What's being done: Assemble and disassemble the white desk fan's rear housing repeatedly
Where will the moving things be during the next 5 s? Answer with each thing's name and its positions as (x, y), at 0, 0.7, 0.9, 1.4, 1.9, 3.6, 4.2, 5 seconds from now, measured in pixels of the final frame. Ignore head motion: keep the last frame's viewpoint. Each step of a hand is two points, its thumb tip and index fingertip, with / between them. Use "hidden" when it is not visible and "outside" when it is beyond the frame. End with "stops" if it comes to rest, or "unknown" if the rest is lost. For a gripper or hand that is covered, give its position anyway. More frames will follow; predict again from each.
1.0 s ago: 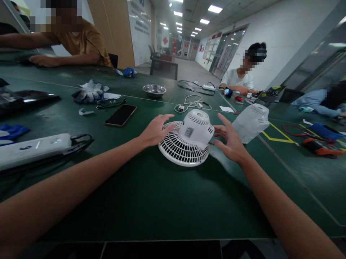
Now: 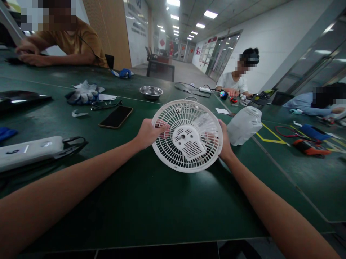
white round fan grille with motor: (187, 136) (175, 128) (175, 128) (175, 128) (175, 128) (177, 128) (180, 141) (173, 148)
small white vented motor cover: (207, 127) (220, 133) (220, 133) hidden hidden (204, 127) stops
tall white plastic housing stack: (244, 125) (245, 125) (244, 122) (231, 118) (246, 121) (241, 126) stops
left hand: (170, 126)/(168, 127) (162, 124)/(160, 123) (162, 124)/(160, 124) (162, 124)/(160, 123) (162, 124)/(160, 124) (162, 122)/(160, 123) (156, 111)/(163, 129) (166, 125)/(166, 129)
right hand: (207, 134)/(214, 120) (238, 130)/(260, 122) (230, 133)/(247, 129) (222, 128)/(239, 123) (243, 125)/(260, 120) (204, 132)/(198, 131) (198, 142)/(207, 125) (206, 131)/(212, 121)

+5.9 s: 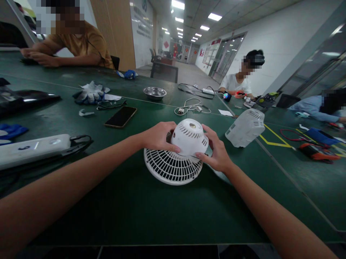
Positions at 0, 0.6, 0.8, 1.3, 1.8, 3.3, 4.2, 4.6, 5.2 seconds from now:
white round fan grille with motor: (173, 160) (173, 160) (175, 159) (179, 161) (179, 161) (191, 137) (183, 134) stops
small white vented motor cover: (190, 138) (190, 139) (191, 141) (190, 142) (190, 144) (219, 131) (223, 134) hidden hidden
tall white plastic housing stack: (245, 128) (245, 128) (245, 128) (245, 128) (245, 128) (245, 128) (249, 126) (240, 119) (253, 125)
left hand: (180, 152)/(182, 135) (180, 154)/(184, 135) (179, 149)/(187, 129) (183, 160)/(194, 121) (186, 162)/(191, 124) (174, 128)/(173, 129) (170, 127)/(168, 127) stops
right hand: (195, 154)/(200, 125) (191, 155)/(200, 124) (191, 163)/(199, 125) (196, 161)/(196, 130) (192, 164)/(196, 130) (218, 134)/(224, 123) (239, 133)/(261, 128) (231, 126)/(253, 119) (249, 128)/(269, 124)

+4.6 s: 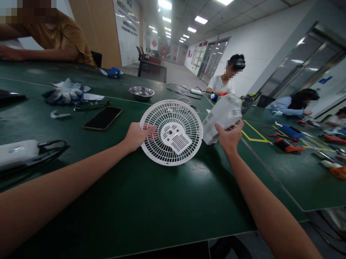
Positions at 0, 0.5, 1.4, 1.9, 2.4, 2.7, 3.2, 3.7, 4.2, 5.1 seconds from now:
white round fan grille with motor: (171, 133) (172, 133) (173, 134) (175, 135) (171, 145) (167, 149) (166, 149) (165, 152) (164, 161) (163, 161)
small white vented motor cover: hidden hidden (200, 128) (195, 126) (195, 126) (195, 126) (198, 127) (180, 134) (179, 138) (178, 139)
tall white plastic housing stack: (223, 118) (235, 123) (230, 127) stops
left hand: (157, 128)/(155, 128) (157, 128)/(156, 128) (157, 128)/(156, 128) (155, 125)/(151, 129) (149, 115)/(158, 129) (159, 128)/(159, 132) (160, 128)/(158, 133) (162, 126)/(165, 122) (172, 149)/(171, 137) (171, 153)/(176, 131)
right hand: (216, 125)/(236, 117) (233, 126)/(249, 122) (196, 135)/(205, 130) (193, 139)/(182, 139) unknown

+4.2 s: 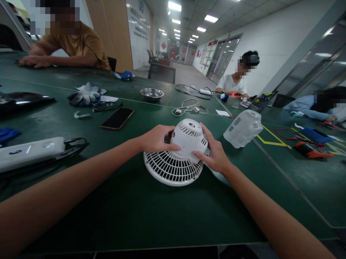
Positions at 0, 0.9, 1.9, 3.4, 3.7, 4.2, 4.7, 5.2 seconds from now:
white round fan grille with motor: (173, 161) (172, 161) (177, 160) (188, 136) (185, 138) (176, 132) stops
small white vented motor cover: (189, 139) (187, 139) (186, 142) hidden (216, 128) (208, 128) stops
tall white plastic housing stack: (243, 129) (243, 129) (243, 129) (243, 129) (243, 129) (247, 127) (264, 114) (239, 120)
left hand: (181, 150)/(181, 137) (180, 153)/(186, 132) (181, 159)/(188, 122) (170, 129)/(170, 129) (169, 128)/(167, 129) (164, 127)/(162, 127) stops
right hand: (193, 154)/(200, 122) (188, 153)/(199, 122) (193, 159)/(193, 129) (203, 138)/(190, 133) (212, 133)/(221, 123) (241, 130)/(262, 118) (248, 122)/(267, 121) (233, 126)/(249, 122)

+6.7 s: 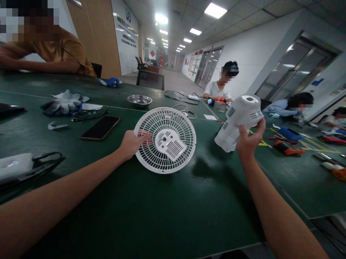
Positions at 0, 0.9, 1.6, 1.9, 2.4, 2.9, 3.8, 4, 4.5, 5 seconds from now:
white round fan grille with motor: (165, 140) (168, 140) (164, 153) (162, 155) (163, 156) (161, 159) (158, 167) (159, 168) (158, 167) (165, 168)
small white vented motor cover: (195, 133) (195, 133) (195, 133) (195, 133) (198, 132) (174, 141) (174, 145) stops
tall white plastic housing stack: (239, 122) (230, 133) stops
left hand: (151, 134)/(150, 134) (150, 131)/(149, 134) (150, 129)/(156, 137) (154, 137)/(156, 139) (152, 136)/(154, 135) (154, 134)/(157, 128) (164, 158)/(168, 145) (164, 158)/(168, 144) (165, 159)/(169, 142) (163, 166)/(171, 124)
right hand: (239, 126)/(259, 116) (193, 140)/(189, 134) (181, 157)/(185, 138) (188, 148)/(190, 134) (200, 136)/(205, 130) (179, 154)/(187, 131) (177, 160)/(183, 129) (177, 160)/(183, 129) (174, 159)/(182, 129) (178, 165)/(181, 134)

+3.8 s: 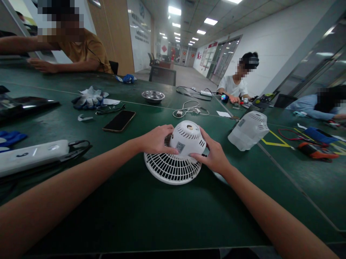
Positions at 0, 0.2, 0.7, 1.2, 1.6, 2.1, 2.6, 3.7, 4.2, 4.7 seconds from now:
white round fan grille with motor: (172, 160) (173, 161) (173, 160) (179, 161) (179, 161) (179, 161) (179, 161) (189, 143) (179, 137) (179, 136)
small white vented motor cover: (188, 140) (188, 141) (188, 140) (187, 141) (188, 143) (188, 145) (194, 133) (221, 130) (219, 136) (219, 136)
left hand: (179, 152)/(181, 140) (178, 152)/(182, 139) (180, 153)/(183, 137) (177, 159)/(186, 120) (180, 158)/(188, 123) (180, 161)/(186, 128) (169, 128)/(169, 121) (172, 130)/(169, 131) (166, 129)/(163, 130) (165, 129)/(163, 129)
right hand: (190, 155)/(197, 125) (190, 155)/(198, 124) (187, 154)/(196, 125) (192, 160)/(196, 130) (192, 161)/(195, 131) (187, 166)/(191, 130) (197, 151)/(206, 123) (218, 133)/(227, 124) (240, 131)/(255, 119) (235, 134)/(254, 131)

